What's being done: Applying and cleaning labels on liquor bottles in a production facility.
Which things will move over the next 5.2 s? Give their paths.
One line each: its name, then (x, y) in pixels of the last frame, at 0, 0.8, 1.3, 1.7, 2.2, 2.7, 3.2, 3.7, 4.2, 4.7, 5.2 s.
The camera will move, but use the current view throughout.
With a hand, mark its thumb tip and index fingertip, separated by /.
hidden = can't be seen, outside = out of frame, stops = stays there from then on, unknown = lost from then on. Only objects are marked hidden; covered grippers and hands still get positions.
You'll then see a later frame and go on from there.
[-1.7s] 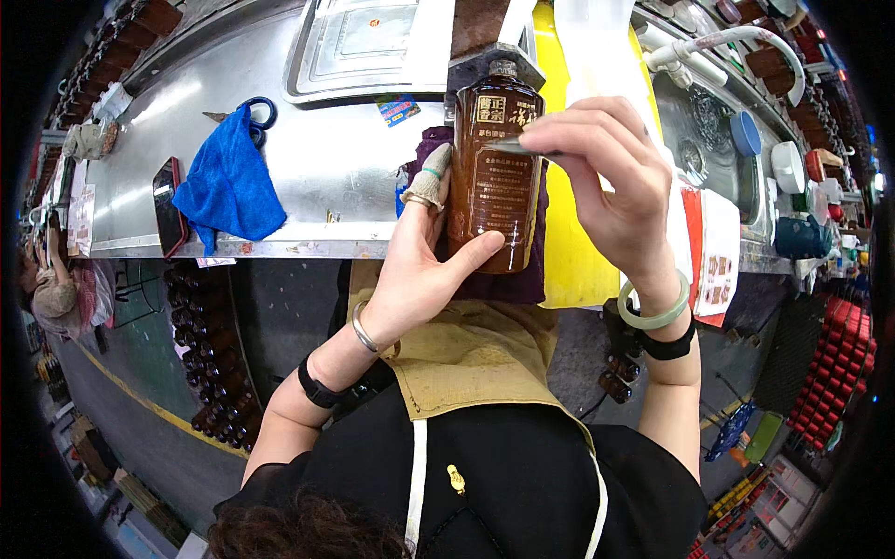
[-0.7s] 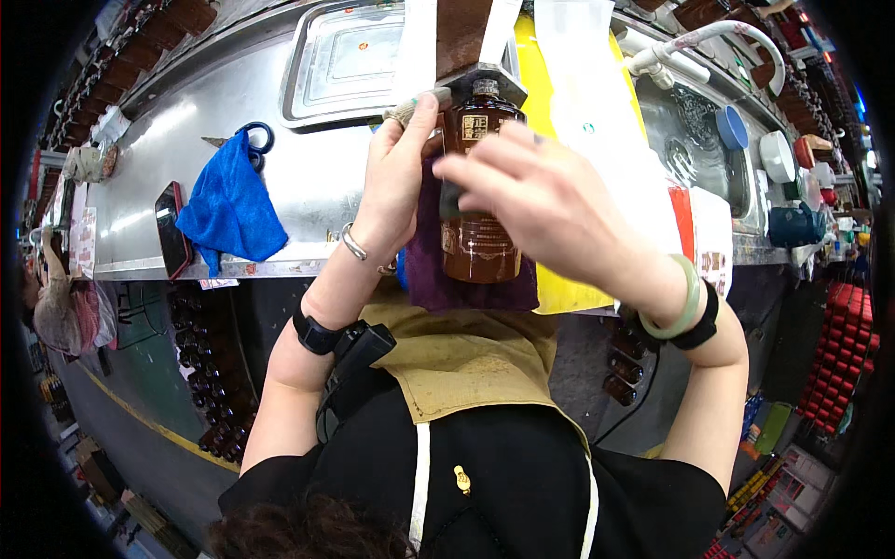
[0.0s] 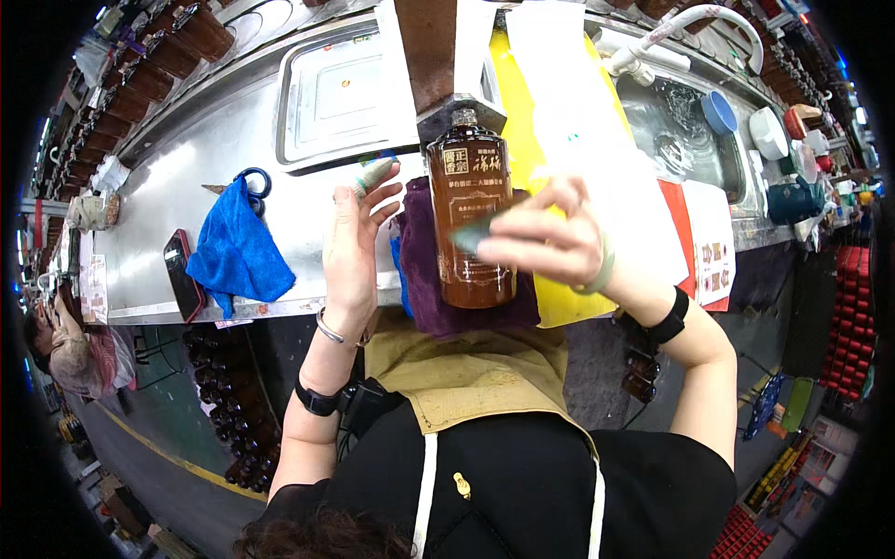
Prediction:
dark green scraper: (475, 236) (435, 269) (457, 305) (549, 135) (525, 239) (534, 221) (531, 240) (547, 235) (539, 190) (562, 195) (545, 188)
left hand: (336, 181)/(389, 163) (317, 207)/(373, 180) (338, 224)/(384, 174) (493, 286)/(493, 185) (481, 310)/(461, 241) (464, 278)/(435, 208) (478, 287)/(461, 218) (483, 286)/(455, 213) (474, 285)/(444, 211) (469, 289)/(488, 272) (479, 296)/(505, 277)
right hand: (515, 241)/(492, 232) (475, 284)/(452, 275) (490, 270)/(474, 256) (560, 120)/(564, 90) (529, 223)/(540, 198) (536, 208)/(553, 190) (525, 230)/(543, 213) (541, 224)/(558, 209) (544, 190)/(549, 157) (573, 200)/(584, 169) (556, 197)/(558, 171)

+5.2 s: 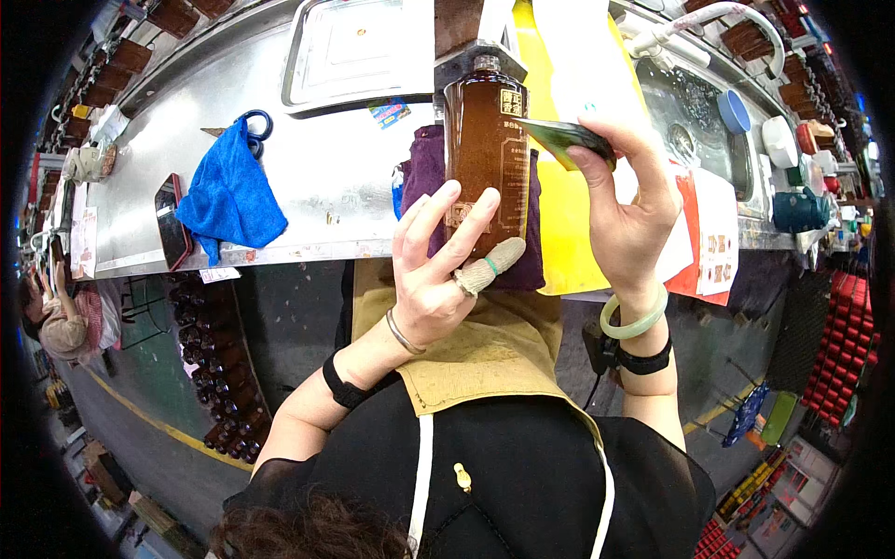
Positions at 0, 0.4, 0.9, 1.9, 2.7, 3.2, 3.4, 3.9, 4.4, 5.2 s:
dark green scraper: (565, 140) (483, 137) (495, 68) (447, 238) (480, 63) (512, 102) (458, 287) (521, 216) (599, 211) (484, 285)
left hand: (482, 253)/(513, 233) (471, 244)/(436, 163) (453, 250)/(426, 172) (458, 244)/(427, 164) (475, 248)/(427, 163) (460, 247)/(423, 161) (460, 248)/(429, 162) (456, 249)/(439, 171) (495, 252)/(521, 237) (462, 242)/(436, 166)
right hand: (575, 151)/(580, 123) (509, 143)/(493, 119) (519, 122)/(497, 96) (494, 201)/(474, 191) (499, 84)/(491, 65) (531, 131)/(517, 114) (511, 258)/(482, 258) (538, 248)/(522, 237) (591, 218)/(617, 205) (532, 270)/(510, 258)

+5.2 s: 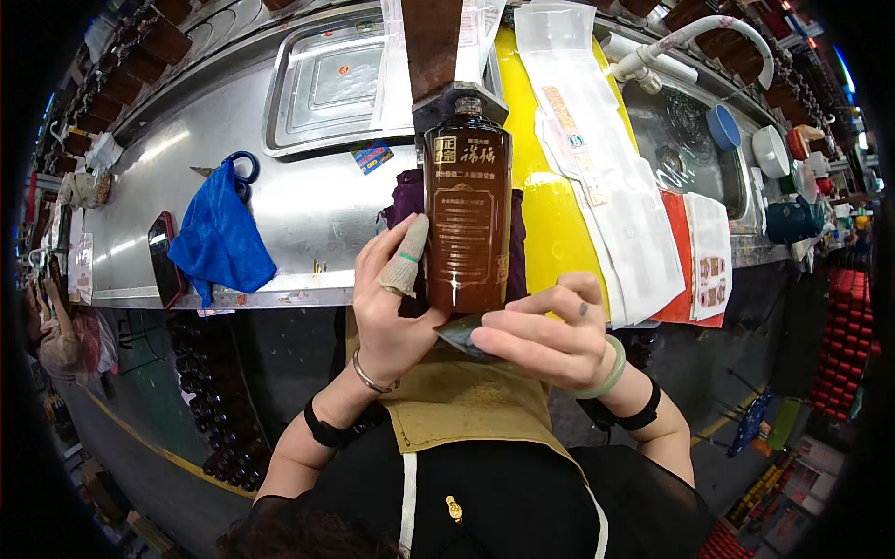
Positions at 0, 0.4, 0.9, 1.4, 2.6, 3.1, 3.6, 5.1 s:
dark green scraper: (466, 337) (473, 325) (606, 247) (438, 349) (434, 265) (485, 131) (528, 220) (452, 152)
left hand: (446, 288)/(415, 217) (457, 287)/(422, 213) (472, 291)/(505, 272) (463, 280)/(423, 207) (448, 295)/(422, 211) (470, 286)/(411, 196) (467, 288)/(417, 202) (463, 291)/(409, 203)
right hand: (514, 319)/(490, 311) (513, 333)/(485, 317) (596, 249)/(613, 233) (484, 336)/(458, 318) (484, 232)/(465, 222) (502, 172)/(482, 150) (541, 239)/(528, 218) (495, 188)/(469, 179)

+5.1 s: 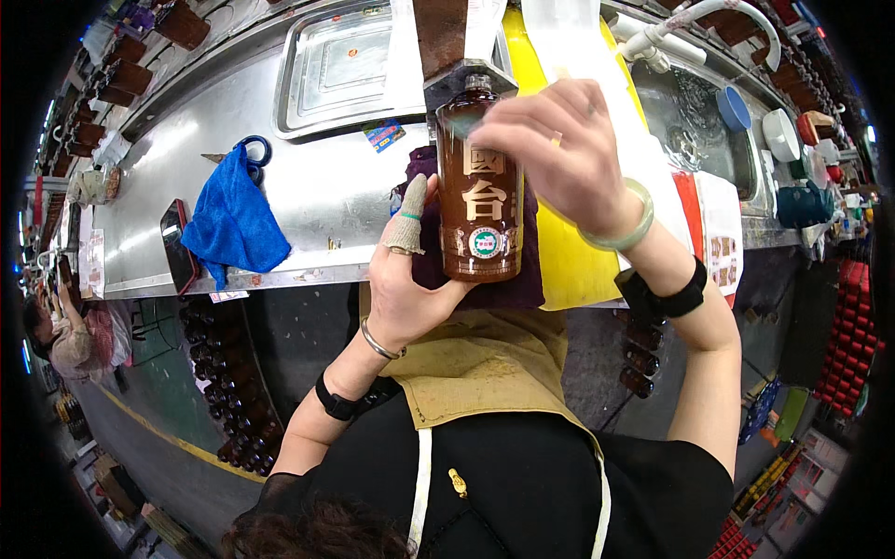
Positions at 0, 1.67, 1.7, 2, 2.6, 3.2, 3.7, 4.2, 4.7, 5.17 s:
brown liquor bottle with gold labels: (481, 186) (485, 186) (484, 184) (485, 183) (485, 182) (481, 182) (478, 183) (480, 183) (485, 237) (661, 359)
dark green scraper: (466, 126) (578, 250) (578, 248) (576, 249) (548, 254) (550, 255) (548, 255) (554, 262) (643, 178) (725, 369)
left hand: (477, 265)/(424, 178) (475, 270)/(413, 194) (474, 269)/(411, 191) (470, 267)/(421, 189) (448, 265)/(431, 193) (451, 265)/(431, 195) (450, 261)/(425, 193) (461, 276)/(405, 175) (504, 224)/(496, 197) (592, 387)/(644, 238)
right hand: (508, 161)/(482, 151) (556, 233)/(556, 229) (555, 231)/(554, 230) (549, 229)/(551, 231) (492, 256)/(526, 245) (502, 259)/(529, 248) (498, 265)/(528, 253) (505, 280)/(531, 261) (590, 164)/(595, 166) (707, 373)/(709, 335)

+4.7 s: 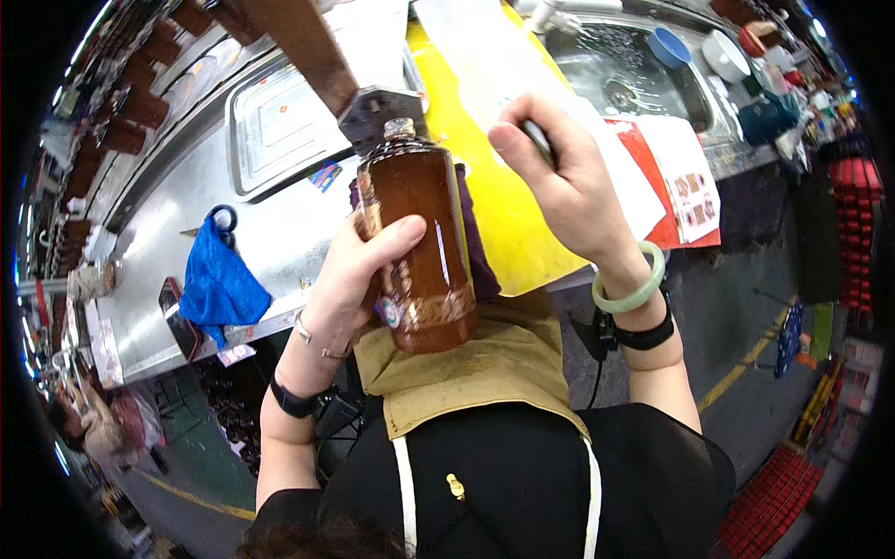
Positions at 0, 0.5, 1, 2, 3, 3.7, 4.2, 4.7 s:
brown liquor bottle with gold labels: (417, 245) (605, 312) (642, 332) (655, 343) stops
dark green scraper: (538, 140) (692, 305) (666, 348) hidden hidden hidden hidden hidden
left hand: (422, 228)/(423, 205) (559, 359)/(552, 197) (409, 196)/(404, 135) (294, 393)/(309, 397) (352, 330)/(348, 327) (312, 324)/(311, 323) (320, 309)/(317, 310) (319, 331)/(319, 336)
right hand: (476, 146)/(489, 146) (659, 315)/(651, 273) (664, 339)/(665, 340) (512, 360)/(508, 361) (520, 287)/(523, 281) (486, 418)/(495, 412) (472, 403)/(479, 395) (527, 334)/(535, 322)

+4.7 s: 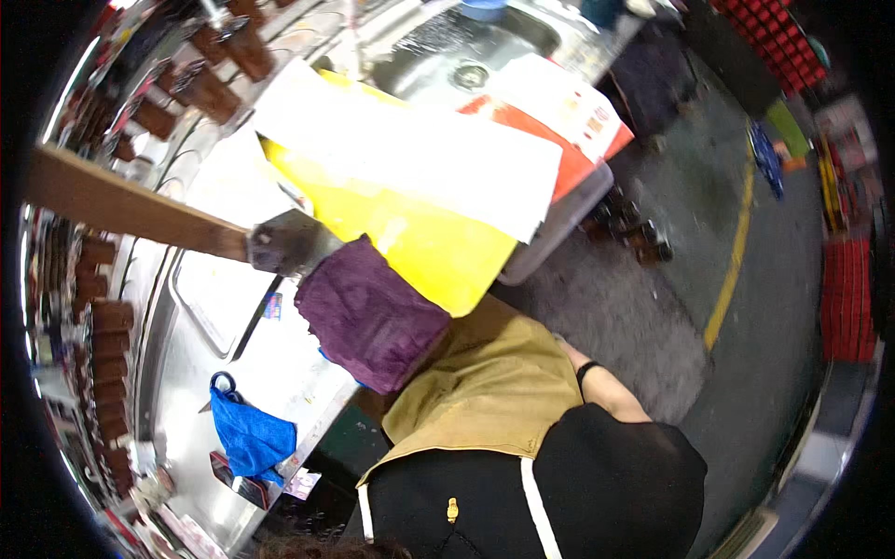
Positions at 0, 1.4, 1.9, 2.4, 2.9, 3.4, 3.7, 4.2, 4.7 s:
dark green scraper: hidden hidden hidden hidden (420, 324) (401, 293) (410, 297) (404, 196) (414, 141)
plain brown liquor bottle: hidden (115, 248) (139, 205) (211, 387) (348, 315) (334, 288) (334, 289) stops
left hand: (360, 424)/(363, 427) (124, 242)/(88, 255) (152, 198)/(123, 197) (156, 413)/(160, 345) (314, 307)/(322, 286) (301, 296)/(301, 272) (312, 319)/(289, 291) (359, 309)/(297, 294) (356, 314)/(300, 295)
right hand: (532, 323)/(532, 309) (571, 153)/(578, 144) (469, 150)/(467, 125) (364, 320)/(322, 266) (405, 374)/(342, 274) (397, 333)/(334, 238) (401, 325)/(349, 255) (379, 221)/(360, 209) (399, 161)/(395, 149)

